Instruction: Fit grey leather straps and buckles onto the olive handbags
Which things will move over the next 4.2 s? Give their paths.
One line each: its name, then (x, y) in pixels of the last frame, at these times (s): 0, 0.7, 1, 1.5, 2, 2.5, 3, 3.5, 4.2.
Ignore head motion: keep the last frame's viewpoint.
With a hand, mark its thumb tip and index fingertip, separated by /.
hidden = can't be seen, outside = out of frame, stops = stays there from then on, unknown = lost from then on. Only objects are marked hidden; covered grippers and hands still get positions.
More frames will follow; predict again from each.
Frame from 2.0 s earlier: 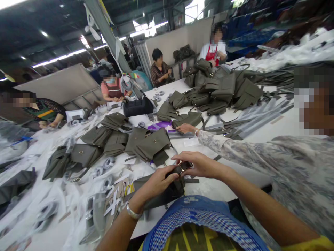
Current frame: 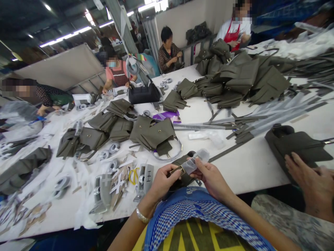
olive handbag: (180, 174) (186, 172) (183, 172) (176, 182) (168, 202) (167, 200) (168, 197) (167, 199) (165, 199)
plastic-wrapped grey strap: (196, 160) (192, 150) (190, 152) (190, 151) (177, 152) (176, 153) (175, 152) (176, 152) (179, 154)
left hand: (181, 170)/(180, 175) (181, 162)/(182, 162) (176, 165)/(177, 164) (171, 180)/(173, 171) (176, 178)/(176, 178) (171, 189)/(171, 180) (170, 188)/(172, 183) (171, 184)/(171, 180) (172, 182)/(172, 180)
right hand: (194, 159)/(186, 162) (175, 181)/(172, 168) (173, 175)/(171, 179) (177, 172)/(174, 172) (180, 185)/(180, 178) (175, 189)/(176, 182) (175, 182)/(172, 176) (173, 188)/(174, 182) (174, 185)/(174, 184)

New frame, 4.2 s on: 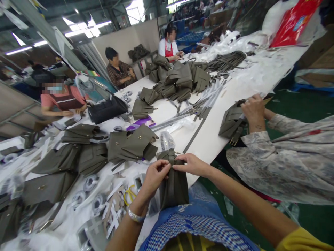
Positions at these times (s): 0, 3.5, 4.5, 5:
olive handbag: (141, 109) (143, 108) (168, 154) (175, 148)
left hand: (172, 164)/(171, 165) (137, 136)/(140, 137) (166, 158)/(153, 158) (172, 171)/(164, 156)
right hand: (174, 166)/(174, 167) (146, 102)/(147, 103) (171, 180)/(175, 179) unknown

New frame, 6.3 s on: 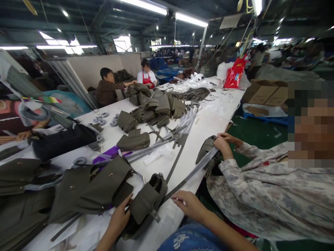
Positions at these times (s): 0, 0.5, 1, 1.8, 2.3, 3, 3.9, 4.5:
olive handbag: (146, 204) (152, 197) stops
plastic-wrapped grey strap: hidden hidden (147, 149) (144, 168) (135, 215) (138, 224) (133, 237) (134, 233)
left hand: (130, 208)/(132, 194) (123, 216)/(120, 201) (123, 203)/(123, 196) (147, 167)/(150, 163) unknown
right hand: (174, 199)/(170, 199) (159, 150)/(157, 149) (155, 146)/(154, 147) (149, 165)/(145, 164) (169, 183)/(153, 173) (166, 188)/(160, 189) (173, 192)/(170, 186) (173, 193)/(170, 188)

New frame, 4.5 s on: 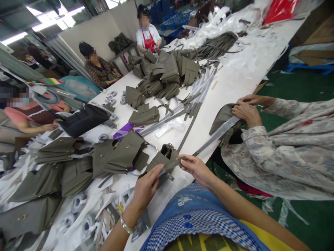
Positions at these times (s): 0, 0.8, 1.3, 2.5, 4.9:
olive handbag: (164, 162) (164, 162) (163, 166) (164, 175) (176, 169)
plastic-wrapped grey strap: (148, 190) (144, 195) (143, 189) (144, 197) hidden
left hand: (158, 178)/(163, 166) (163, 158)/(164, 166) (163, 148)/(163, 156) (172, 158)/(169, 164) unknown
right hand: (182, 161)/(179, 157) (173, 147)/(171, 145) (171, 149)/(167, 146) (173, 162)/(172, 157) (204, 146)/(201, 148)

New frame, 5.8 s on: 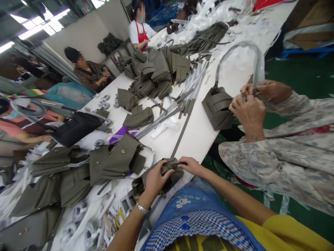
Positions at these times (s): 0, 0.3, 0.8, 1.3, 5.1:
olive handbag: (159, 179) (160, 181) (159, 180) (160, 181) (109, 213)
plastic-wrapped grey strap: (144, 190) hidden hidden hidden (126, 187)
left hand: (171, 171)/(167, 164) (171, 170)/(167, 168) (170, 171)/(168, 168) (170, 172)/(168, 168) (124, 179)/(123, 174)
right hand: (178, 166)/(176, 166) (173, 169)/(172, 172) (173, 171)/(172, 171) (173, 172)/(173, 171) (136, 130)/(130, 130)

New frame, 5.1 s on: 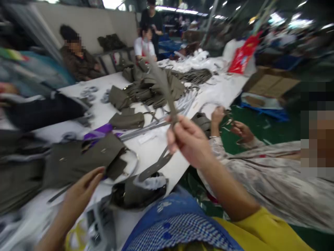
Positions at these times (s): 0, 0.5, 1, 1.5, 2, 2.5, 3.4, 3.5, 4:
olive handbag: (138, 192) (122, 198) (113, 197) (108, 202) (113, 200) (117, 198) (122, 201) stops
plastic-wrapped grey strap: (154, 171) (155, 166) (156, 163) (160, 163) (164, 162) (165, 162) (153, 157) (154, 154) (155, 153)
left hand: (107, 181)/(105, 176) (111, 206)/(106, 190) (112, 218)/(115, 200) (114, 204)/(111, 194) (112, 193)/(111, 182) (132, 189)/(134, 184) (140, 181)/(140, 176) (141, 182)/(140, 175) (145, 181)/(147, 178)

